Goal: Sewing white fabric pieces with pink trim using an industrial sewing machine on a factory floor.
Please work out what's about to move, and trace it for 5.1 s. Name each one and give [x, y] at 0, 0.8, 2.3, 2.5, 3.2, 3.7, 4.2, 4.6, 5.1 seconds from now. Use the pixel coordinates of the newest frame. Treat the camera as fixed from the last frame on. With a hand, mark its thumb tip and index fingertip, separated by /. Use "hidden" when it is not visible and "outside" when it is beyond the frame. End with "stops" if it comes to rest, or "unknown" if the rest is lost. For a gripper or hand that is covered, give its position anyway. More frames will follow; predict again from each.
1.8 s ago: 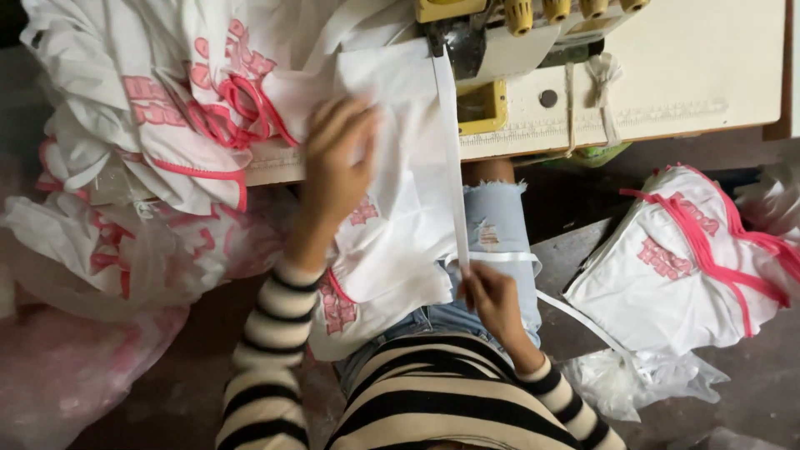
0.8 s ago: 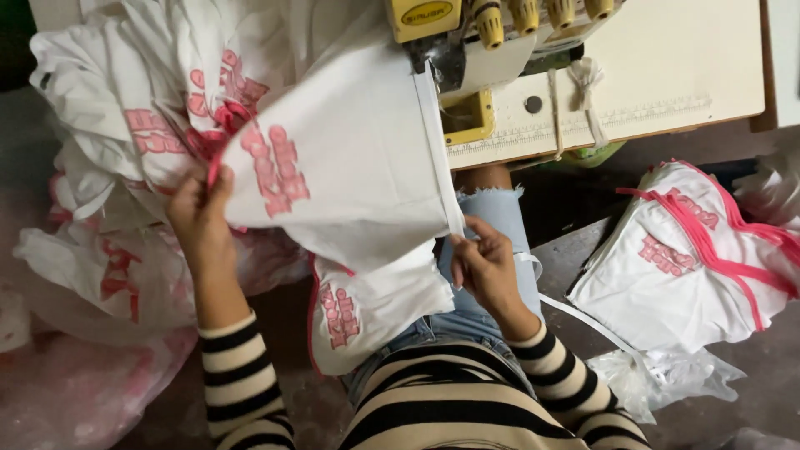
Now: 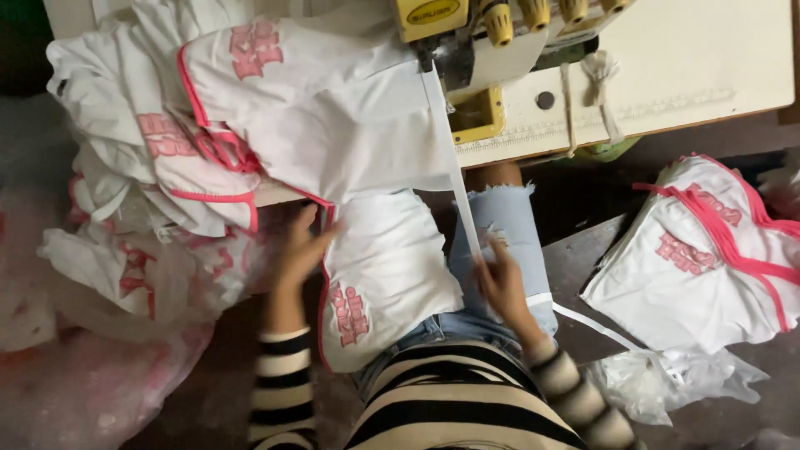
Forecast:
white shorts with pink trim: [319, 112] [314, 131] [251, 75] stops
white shorts with pink trim: [385, 275] [385, 275] [384, 278] [387, 271] [386, 271] [383, 269] [361, 208] [367, 232] [369, 215]
white elastic strip: [470, 231] [457, 203] [464, 234] [484, 176] [502, 187] [502, 187] [502, 187] [469, 168] [449, 224]
left hand: [339, 214]/[321, 205] [283, 183]/[284, 196] [389, 195]/[391, 197] [397, 187]/[396, 186] [387, 186]/[382, 185] [382, 187]/[382, 185] [352, 54]/[351, 56] [406, 106]/[413, 85] [405, 107]/[407, 76]
right hand: [475, 254]/[477, 232] [461, 213]/[465, 198] [508, 276]/[500, 281] [556, 271]/[563, 257] [418, 250]/[413, 243] [420, 249]/[424, 223] [431, 291]/[447, 291] [454, 112]/[448, 121] [455, 250]/[441, 242]

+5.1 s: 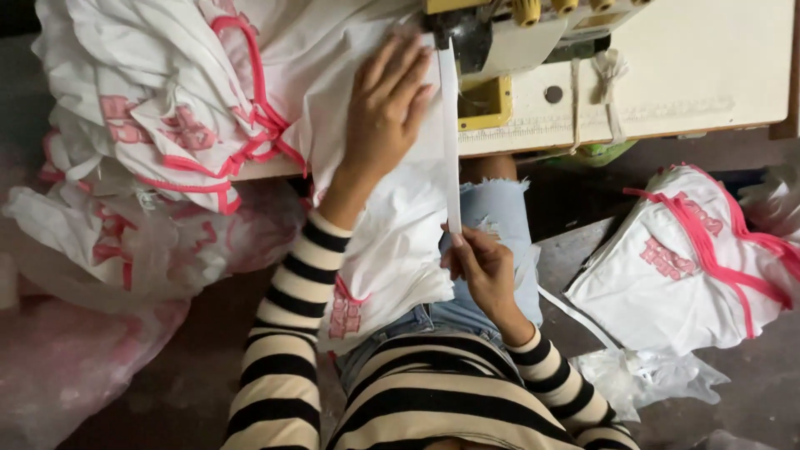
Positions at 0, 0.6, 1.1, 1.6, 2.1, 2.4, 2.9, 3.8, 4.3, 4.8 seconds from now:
white shorts with pink trim: [388, 194] [381, 150] [365, 117] [372, 95] [330, 93] [353, 126] [326, 115] outside [268, 62] [268, 62]
white shorts with pink trim: [362, 319] [362, 319] [362, 319] [362, 319] [362, 319] [362, 319] [362, 319] [362, 319] [379, 256] [382, 254]
white elastic strip: [454, 212] [451, 209] [461, 202] [453, 123] [443, 155] [459, 214] [461, 175] [485, 211] [501, 217] [521, 189]
left hand: [424, 87]/[429, 54] [315, 211]/[312, 221] [245, 167]/[243, 173] [162, 59]/[144, 34] [346, 182]/[329, 169] [319, 231]/[315, 239] [267, 160]/[263, 170] [307, 66]/[307, 77] [390, 200]/[391, 211] [412, 193]/[413, 192]
right hand: [459, 239]/[444, 230] [452, 232]/[445, 231] [459, 221]/[454, 200] [453, 137]/[451, 124] [434, 178]/[443, 161] [459, 234]/[451, 238] [463, 192]/[452, 184] [505, 300]/[496, 292] [541, 288]/[513, 297] [527, 252]/[539, 229]

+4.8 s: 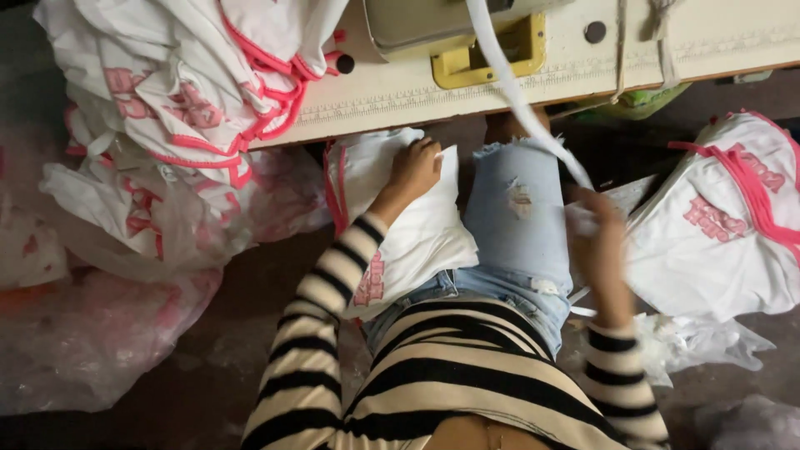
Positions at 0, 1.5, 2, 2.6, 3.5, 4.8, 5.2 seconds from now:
white shorts with pink trim: [406, 225] [406, 150] [408, 105] [378, 88] [354, 57] [366, 79] [352, 69]
white elastic strip: [556, 150] [483, 164] [485, 123] [497, 177] [482, 95] [480, 177] [493, 157]
left hand: [437, 160]/[437, 159] [452, 38]/outside [367, 148]/[354, 135] [248, 103]/[250, 127] [375, 156]/[360, 159] [321, 178]/[318, 185] [278, 130]/[282, 152]
right hand: [562, 218]/[576, 193] [486, 194]/[470, 190] [484, 155]/[488, 141] [495, 201]/[483, 186] [479, 106]/[473, 103] [480, 191]/[474, 200] [492, 176]/[483, 165]

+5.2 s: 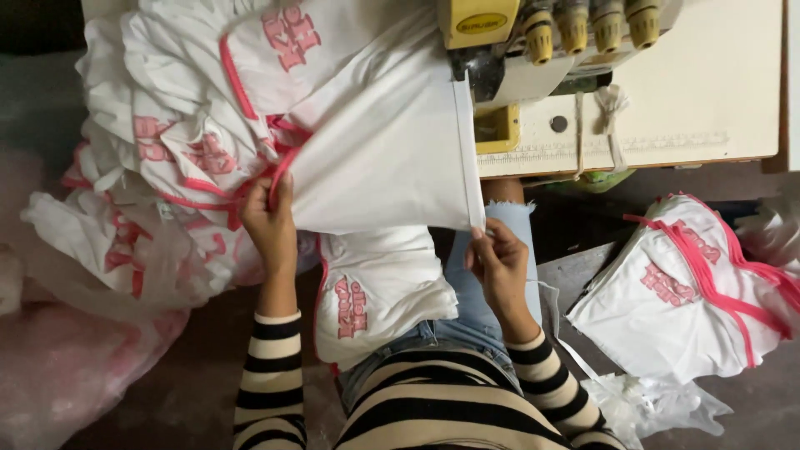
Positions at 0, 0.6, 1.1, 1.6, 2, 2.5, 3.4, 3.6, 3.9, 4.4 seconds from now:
white shorts with pink trim: [362, 131] [325, 65] [294, 105] stops
white shorts with pink trim: [379, 294] [379, 294] [379, 294] [379, 294] [379, 294] [379, 294] [386, 281] [368, 267] [388, 213] [394, 224]
white elastic strip: [476, 212] [467, 123] [453, 179] [454, 171] [508, 183] [507, 199] [502, 207] [502, 207] [502, 207] [489, 177]
bunch of white and pink garments: [169, 125] [169, 125] [152, 114] [20, 190] [87, 240] [90, 222] stops
left hand: [285, 176]/[285, 196] [214, 39]/[213, 72] [234, 130]/[137, 127] [2, 159]/outside [109, 201]/[69, 223] [115, 201]/[93, 187] [404, 210]/[404, 208] [337, 194]/[337, 188] [374, 74]/[374, 79] [438, 130]/[445, 111]
right hand: [475, 229]/[467, 219] [469, 140]/[459, 143] [452, 222]/[447, 231] [445, 217]/[438, 223] [510, 253]/[506, 255] [515, 256]/[509, 258] [446, 246]/[448, 228] [410, 310]/[411, 297] [426, 305]/[421, 282] [483, 129]/[472, 134]

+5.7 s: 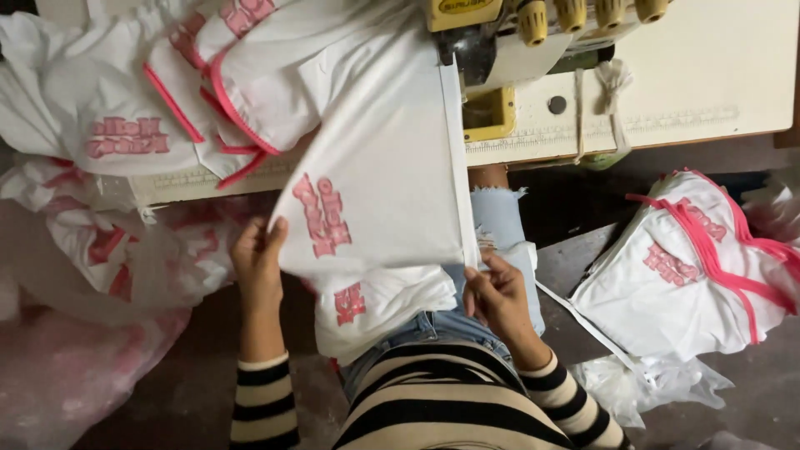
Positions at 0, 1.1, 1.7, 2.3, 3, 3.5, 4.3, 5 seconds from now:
white shorts with pink trim: [381, 181] [337, 105] [363, 136] [320, 79] [256, 81] [224, 70] stops
white shorts with pink trim: [375, 306] [375, 306] [375, 306] [375, 306] [375, 306] [381, 271] [348, 218] [394, 218]
white elastic strip: [469, 238] [467, 204] [469, 237] [463, 119] [506, 209] [491, 223] [502, 189] [486, 175]
left hand: [283, 219]/[283, 228] [324, 211]/[304, 189] [280, 208]/[280, 218] [210, 76]/[208, 95] [190, 67]/[88, 57] [387, 205]/[392, 204] [281, 96]/[290, 79] [440, 109]/[448, 91]
right hand: [469, 270]/[459, 258] [471, 230]/[479, 209] [472, 258]/[463, 248] [461, 131]/[465, 118] [546, 298]/[542, 309] [554, 267]/[552, 270] [414, 304]/[411, 279] [487, 192]/[473, 217]

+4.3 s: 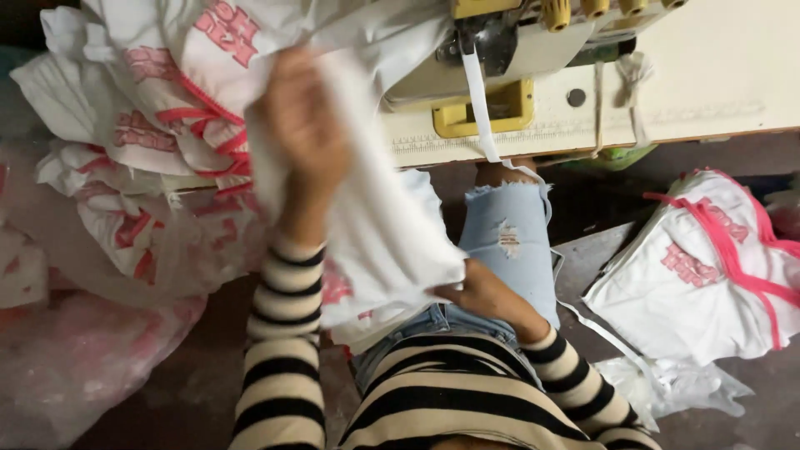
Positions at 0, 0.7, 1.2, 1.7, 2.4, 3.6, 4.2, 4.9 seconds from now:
white shorts with pink trim: [369, 206] [430, 209] [423, 159] [409, 158] [416, 89] [383, 137] [344, 47] [303, 98]
white elastic strip: [525, 171] [509, 157] [479, 238] [489, 240] [479, 118] [490, 209] [478, 111] [522, 210]
left hand: [316, 78]/[324, 63] [464, 97]/[472, 79] [367, 183]/[342, 185] [313, 233]/[313, 239] [219, 92]/[210, 82] [307, 215]/[304, 214] [225, 66]/[224, 81] [304, 131]/[240, 129]
right hand: [431, 292]/[429, 268] [510, 174]/[495, 200] [479, 265]/[476, 260] [488, 263]/[477, 261] [477, 136]/[481, 112] [490, 228]/[487, 216] [479, 120]/[474, 116] [558, 273]/[551, 290]

